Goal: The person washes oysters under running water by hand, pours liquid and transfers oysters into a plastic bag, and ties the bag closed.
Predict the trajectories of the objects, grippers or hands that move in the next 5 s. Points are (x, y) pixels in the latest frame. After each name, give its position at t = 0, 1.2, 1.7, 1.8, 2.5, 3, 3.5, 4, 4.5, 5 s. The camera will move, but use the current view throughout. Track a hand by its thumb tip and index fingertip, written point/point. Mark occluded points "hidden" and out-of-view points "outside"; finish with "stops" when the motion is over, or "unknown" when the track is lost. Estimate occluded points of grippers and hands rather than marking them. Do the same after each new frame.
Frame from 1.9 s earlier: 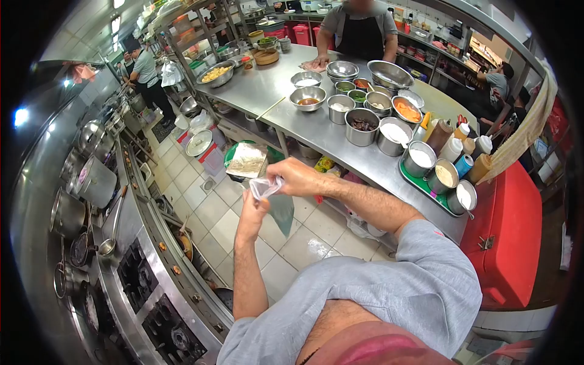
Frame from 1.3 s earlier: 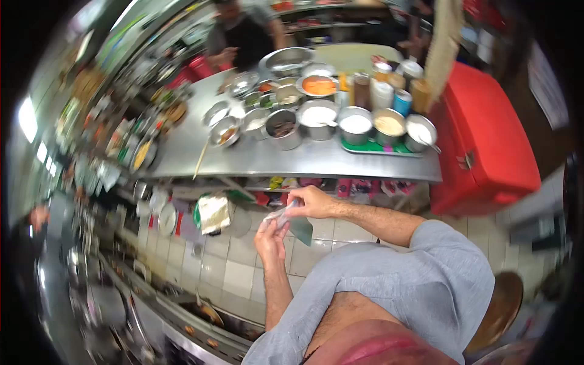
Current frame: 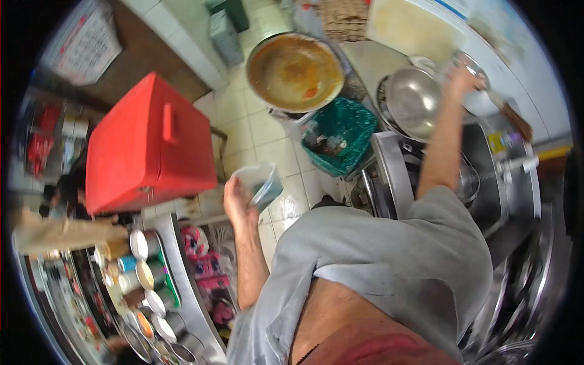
clear plastic bag: (259, 185) (251, 175) (275, 181) (277, 187) (272, 225) (274, 220) (285, 224) (285, 223) (285, 217) (286, 214)
steel oyster bowl: (472, 70) (484, 63) (451, 58) (432, 69) (236, 201) (244, 197) (256, 192) (255, 189) (256, 184) (265, 178)
left hand: (232, 178)/(236, 177) (227, 170)/(231, 170) (252, 168)/(256, 170) (253, 172)/(257, 173) (246, 209)/(248, 206) (248, 207)/(249, 202) (259, 224)/(260, 208) (273, 222)/(269, 203) (275, 212)/(272, 199) (279, 207)/(275, 196)
right hand: (461, 58)/(471, 72) (485, 79)/(483, 78) (460, 85)/(454, 84) (440, 97)/(434, 96) (273, 201)/(272, 185) (281, 191)/(277, 172) (289, 192)/(285, 172) (287, 186)/(286, 162) (288, 179)/(289, 155) (294, 176)/(293, 154)

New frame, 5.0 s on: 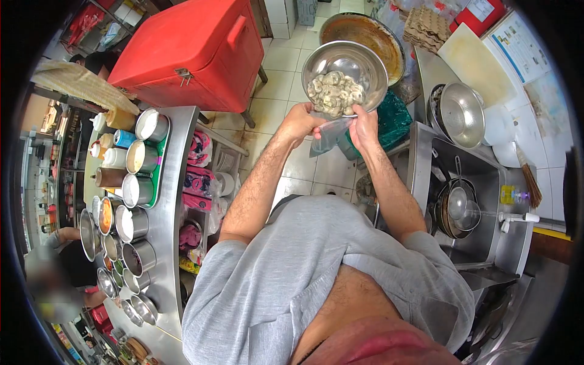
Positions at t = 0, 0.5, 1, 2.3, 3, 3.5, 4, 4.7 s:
clear plastic bag: (328, 135) (338, 133) (348, 131) (356, 130) (362, 127) (361, 125) (361, 122) (368, 118)
steel oyster bowl: (345, 78) (352, 78) (364, 76) (378, 75) (383, 71) stops
left hand: (328, 122)/(327, 114) (346, 123)/(335, 112) (356, 120)/(344, 107) (372, 116)/(359, 101) (381, 115)/(366, 96) (379, 111)/(366, 95) (378, 109)/(367, 93) (372, 108)/(363, 92)
right hand: (353, 105)/(357, 90) (360, 102)/(367, 87) (371, 99)/(377, 87) (384, 97)/(390, 89) (392, 93)/(396, 86) (392, 92)/(395, 85) (394, 91)/(395, 85) (402, 91)/(398, 83)

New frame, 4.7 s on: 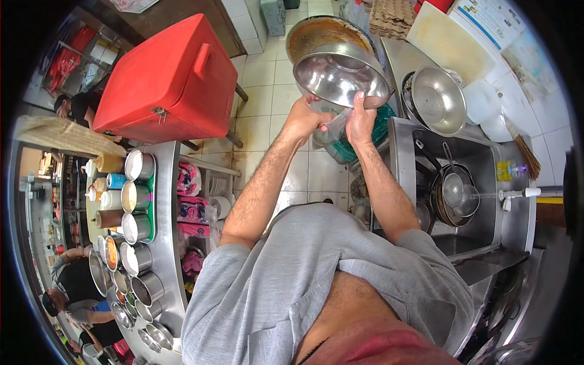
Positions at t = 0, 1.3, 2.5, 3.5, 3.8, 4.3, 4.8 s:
clear plastic bag: (331, 128) (266, 131) (192, 219) (173, 259) (162, 266) (153, 277) (147, 276)
steel oyster bowl: (341, 77) (495, 99) stops
left hand: (332, 118)/(323, 102) (262, 132)/(248, 116) (169, 216)/(168, 210) (184, 243)/(170, 233) (161, 251)/(157, 241) (164, 271)/(141, 253) (157, 260)/(146, 252)
right hand: (361, 92)/(358, 84) (456, 75)/(461, 66) (190, 203)/(187, 196) (154, 268)/(151, 265) (141, 272)/(139, 268) (131, 280)/(129, 277) (128, 287)/(125, 285)

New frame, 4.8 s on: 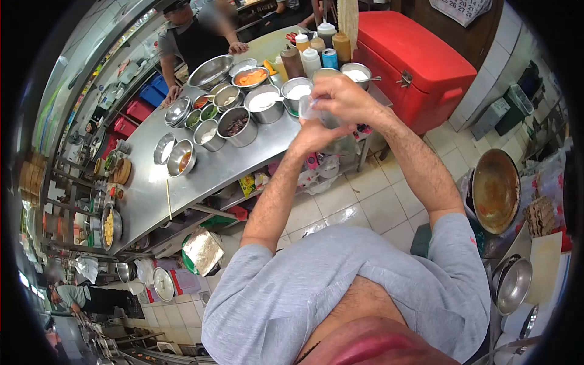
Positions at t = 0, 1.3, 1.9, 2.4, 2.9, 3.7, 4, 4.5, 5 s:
clear plastic bag: (328, 126) (365, 123) (376, 139) (382, 151) (393, 152) (386, 150) (379, 145) (385, 161) (380, 178)
left hand: (350, 133)/(335, 117) (369, 117)/(373, 109) (386, 134)/(378, 116) (391, 149)/(389, 130) (398, 149)/(395, 131) (391, 143)/(384, 130) (376, 147)/(372, 140) (384, 162)/(383, 157) (384, 176)/(386, 173)
right hand: (317, 105)/(316, 100) (386, 144)/(383, 121) (384, 142)/(362, 137) (396, 148)/(379, 135) (418, 144)/(400, 127) (405, 154)/(395, 137) (382, 162)/(381, 161) (397, 154)/(375, 175) (382, 165)/(375, 163)

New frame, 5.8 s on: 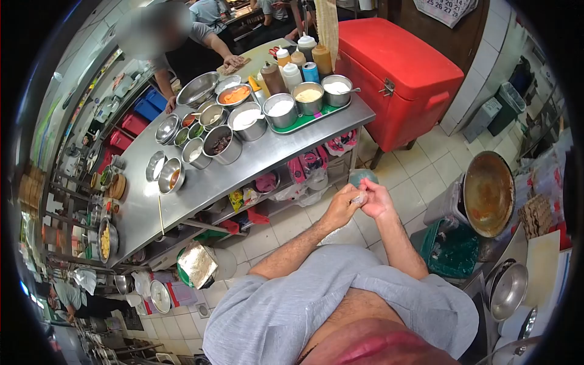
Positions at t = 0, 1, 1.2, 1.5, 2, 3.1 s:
clear plastic bag: (362, 183) (247, 153) (217, 160) (209, 172) (238, 155) (249, 149)
left hand: (363, 201)/(364, 198) (250, 166)/(247, 162) (221, 172)/(219, 169) (205, 172)/(203, 170) (225, 147)/(226, 147) (244, 133)/(242, 124)
right hand: (366, 177)/(363, 180) (257, 156)/(262, 161) (228, 159)/(234, 163) (211, 165)/(211, 163) (231, 143)/(229, 139) (245, 133)/(238, 130)

